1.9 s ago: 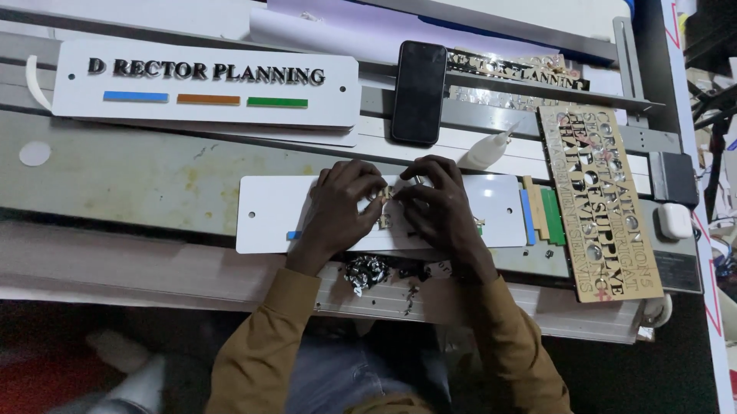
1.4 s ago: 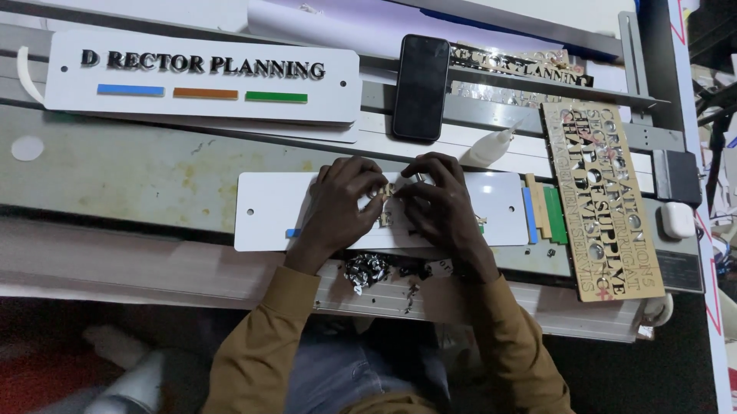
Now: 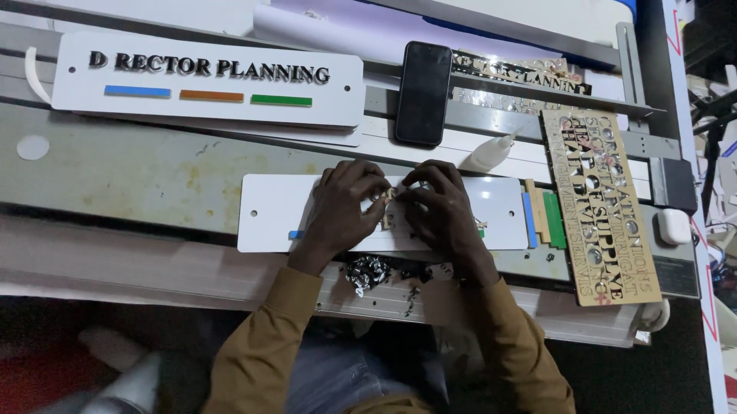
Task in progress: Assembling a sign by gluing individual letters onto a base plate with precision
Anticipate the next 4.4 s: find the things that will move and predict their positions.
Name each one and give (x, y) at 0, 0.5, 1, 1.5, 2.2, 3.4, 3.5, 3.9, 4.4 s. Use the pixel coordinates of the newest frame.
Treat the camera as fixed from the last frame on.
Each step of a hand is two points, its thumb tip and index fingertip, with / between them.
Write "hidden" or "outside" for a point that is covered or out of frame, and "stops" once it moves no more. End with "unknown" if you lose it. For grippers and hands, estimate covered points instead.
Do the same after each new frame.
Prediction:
right hand: (406, 207)/(401, 201) (407, 205)/(402, 200) (406, 204)/(401, 199) (406, 206)/(403, 199) (403, 204)/(400, 199) (433, 188)/(421, 187) (423, 192)/(416, 188) (405, 203)/(405, 202) (404, 202)/(405, 200)

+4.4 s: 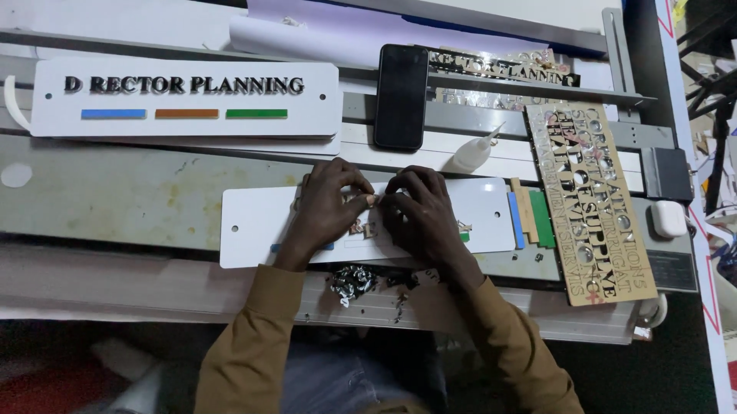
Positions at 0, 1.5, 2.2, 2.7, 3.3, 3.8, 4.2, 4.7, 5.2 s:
right hand: (387, 208)/(388, 206) (395, 205)/(387, 203) (384, 214)/(386, 210) (385, 219)/(388, 208) (406, 215)/(402, 205) (394, 213)/(380, 197) (395, 213)/(383, 206) (394, 222)/(380, 208) (406, 217)/(387, 201)

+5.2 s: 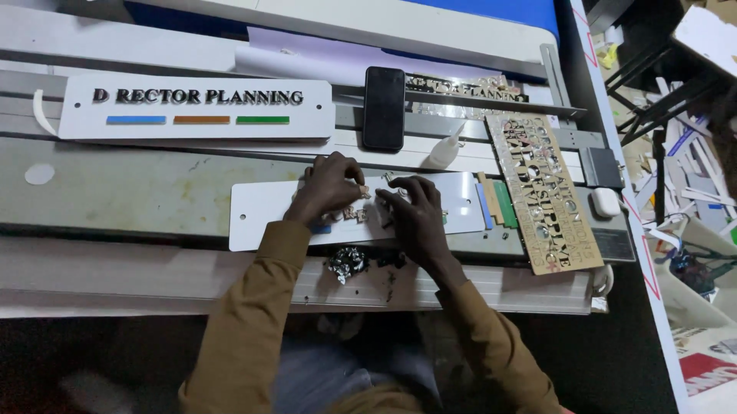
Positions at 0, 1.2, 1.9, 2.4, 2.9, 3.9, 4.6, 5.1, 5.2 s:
small white glue bottle: (444, 152) (444, 152) (447, 156) (470, 178) (452, 183) (427, 189) stops
small gold cut-out letter: (365, 191) (377, 195) (377, 195) (398, 204) (353, 188) stops
left hand: (358, 190)/(362, 185) (371, 197)/(374, 188) (376, 201)/(375, 191) (397, 213)/(400, 202) (350, 195)/(349, 183) stops
right hand: (394, 205)/(377, 191) (424, 191)/(423, 177) (431, 160)/(443, 136) (457, 177)/(475, 153) (435, 189)/(459, 171) (418, 192)/(426, 181) stops

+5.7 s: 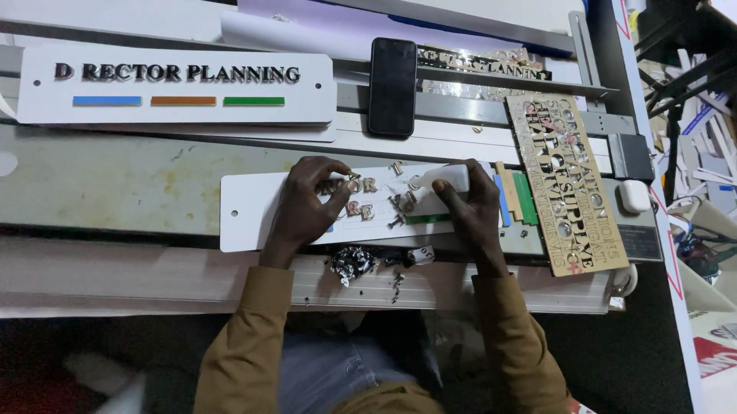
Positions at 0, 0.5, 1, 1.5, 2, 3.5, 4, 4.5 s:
small white glue bottle: (446, 179) (448, 181) (446, 181) (441, 181) (457, 173) (454, 142) stops
small gold cut-out letter: (354, 177) (353, 177) (351, 176) (353, 176) (352, 176) (387, 178) stops
left hand: (350, 185)/(349, 175) (346, 186)/(348, 175) (348, 187)/(348, 176) (349, 186)/(348, 175) (347, 187)/(348, 175) (382, 190)/(382, 176) (377, 185)/(381, 179) (376, 185)/(383, 181)
right hand: (434, 182)/(443, 173) (442, 181)/(448, 175) (438, 183)/(445, 174) (429, 187)/(440, 173) (443, 178)/(468, 168) (396, 193)/(394, 186) stops

